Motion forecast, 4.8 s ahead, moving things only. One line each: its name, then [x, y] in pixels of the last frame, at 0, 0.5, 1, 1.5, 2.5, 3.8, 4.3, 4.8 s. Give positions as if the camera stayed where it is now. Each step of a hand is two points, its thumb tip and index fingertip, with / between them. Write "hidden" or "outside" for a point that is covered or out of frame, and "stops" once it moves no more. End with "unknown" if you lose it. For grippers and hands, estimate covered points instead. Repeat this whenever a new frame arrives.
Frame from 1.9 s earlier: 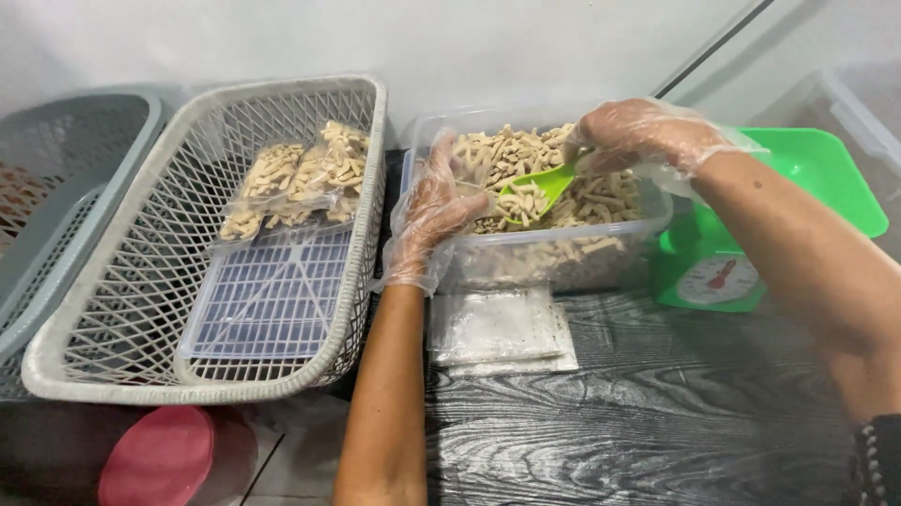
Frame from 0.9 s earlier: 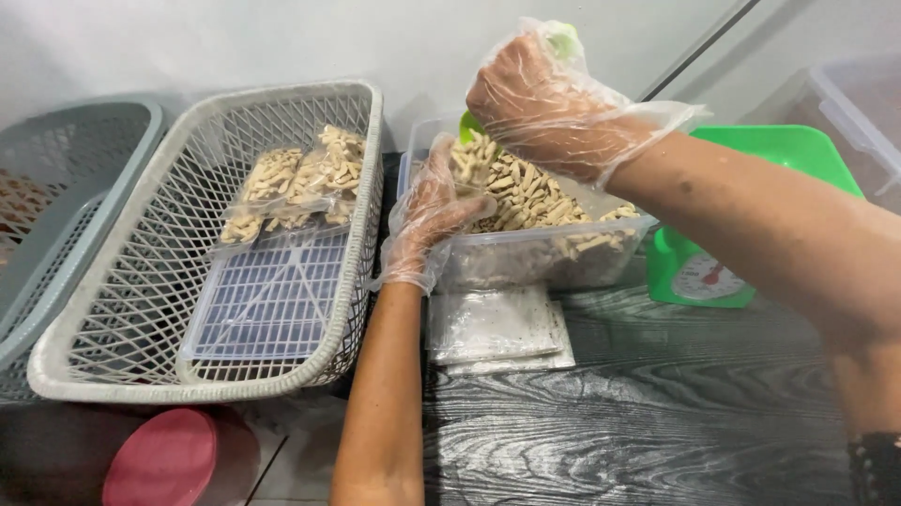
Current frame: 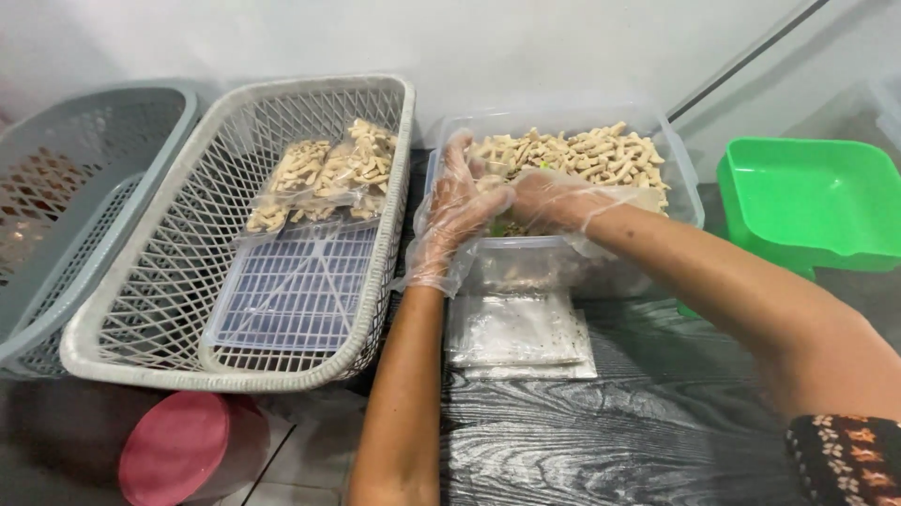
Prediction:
lime green plastic scoop: [524, 174] [550, 222] [594, 166] [574, 122] [538, 207] [562, 215] [578, 107] [541, 118]
right hand: [536, 214]/[525, 217] [578, 210]/[568, 204] [631, 150]/[607, 149] [586, 84]/[611, 105] [577, 175]/[576, 183] [591, 205]/[587, 193] [621, 87]/[625, 113] [581, 109]/[604, 127]

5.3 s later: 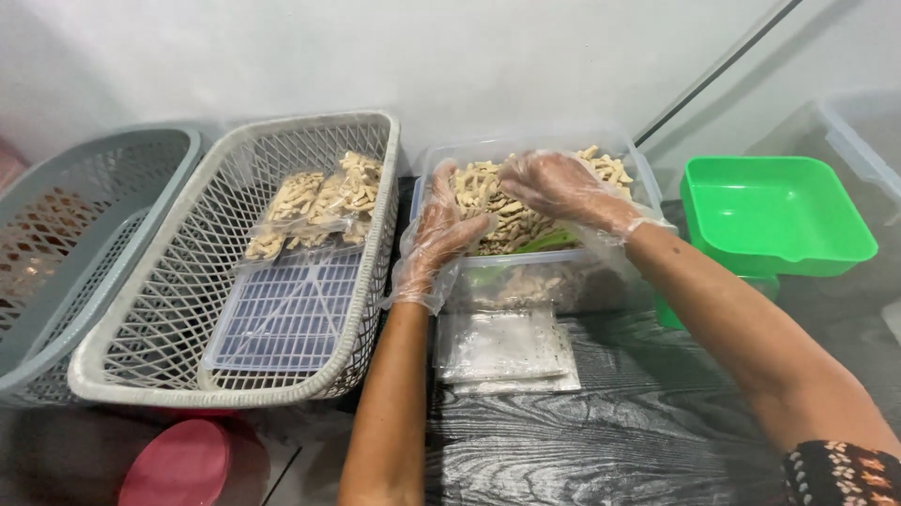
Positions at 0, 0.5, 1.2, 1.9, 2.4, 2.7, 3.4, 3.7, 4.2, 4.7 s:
small clear bag of snack sticks: [476, 202] [474, 202] [555, 308] [562, 359] [567, 394] [561, 398] [552, 402] [552, 400] [550, 413] [563, 439]
left hand: [498, 212]/[459, 159] [503, 221]/[458, 148] [589, 301]/[568, 233] [590, 376]/[572, 322] [598, 416]/[590, 367] [583, 417]/[573, 373] [578, 425]/[567, 375] [580, 426]/[564, 383] [560, 432]/[559, 376] [572, 450]/[576, 406]
right hand: [505, 202]/[510, 199] [488, 176]/[491, 181] [548, 243]/[540, 237] [577, 335]/[558, 309] [589, 368]/[576, 359] [583, 381]/[584, 370] [568, 394]/[574, 376] [574, 349]/[574, 343] [552, 325]/[546, 325] [584, 372]/[597, 378]

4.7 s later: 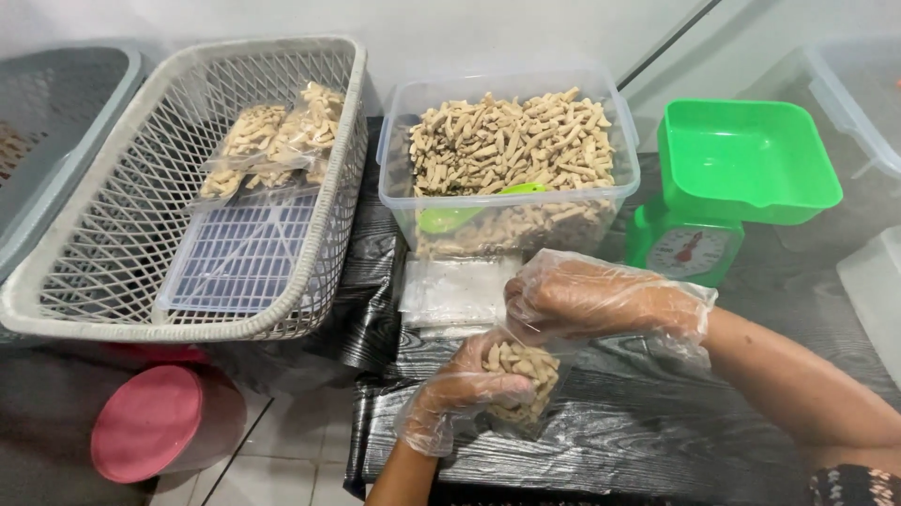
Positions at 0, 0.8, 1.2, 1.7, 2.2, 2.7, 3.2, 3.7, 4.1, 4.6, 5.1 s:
small clear bag of snack sticks: [520, 375] [508, 332] [701, 218] [796, 140] [777, 164] [775, 161] [775, 164] [827, 81] [611, 262] [542, 318] [542, 327]
left hand: [528, 387]/[537, 347] [519, 340]/[513, 290] [686, 235]/[684, 175] [765, 133]/[759, 121] [736, 182]/[728, 163] [697, 191]/[716, 166] [711, 177]/[715, 167] [837, 115]/[811, 54] [608, 228]/[603, 210] [514, 283]/[517, 291] [516, 284]/[515, 295]
right hand: [543, 310]/[555, 315] [534, 296]/[509, 263] [758, 228]/[748, 219] [836, 153]/[830, 151] [844, 203]/[832, 196] [899, 211]/[892, 215] [796, 194]/[808, 178] [884, 68]/[877, 66] [638, 216]/[638, 200] [556, 272]/[549, 276] [554, 287]/[556, 292]

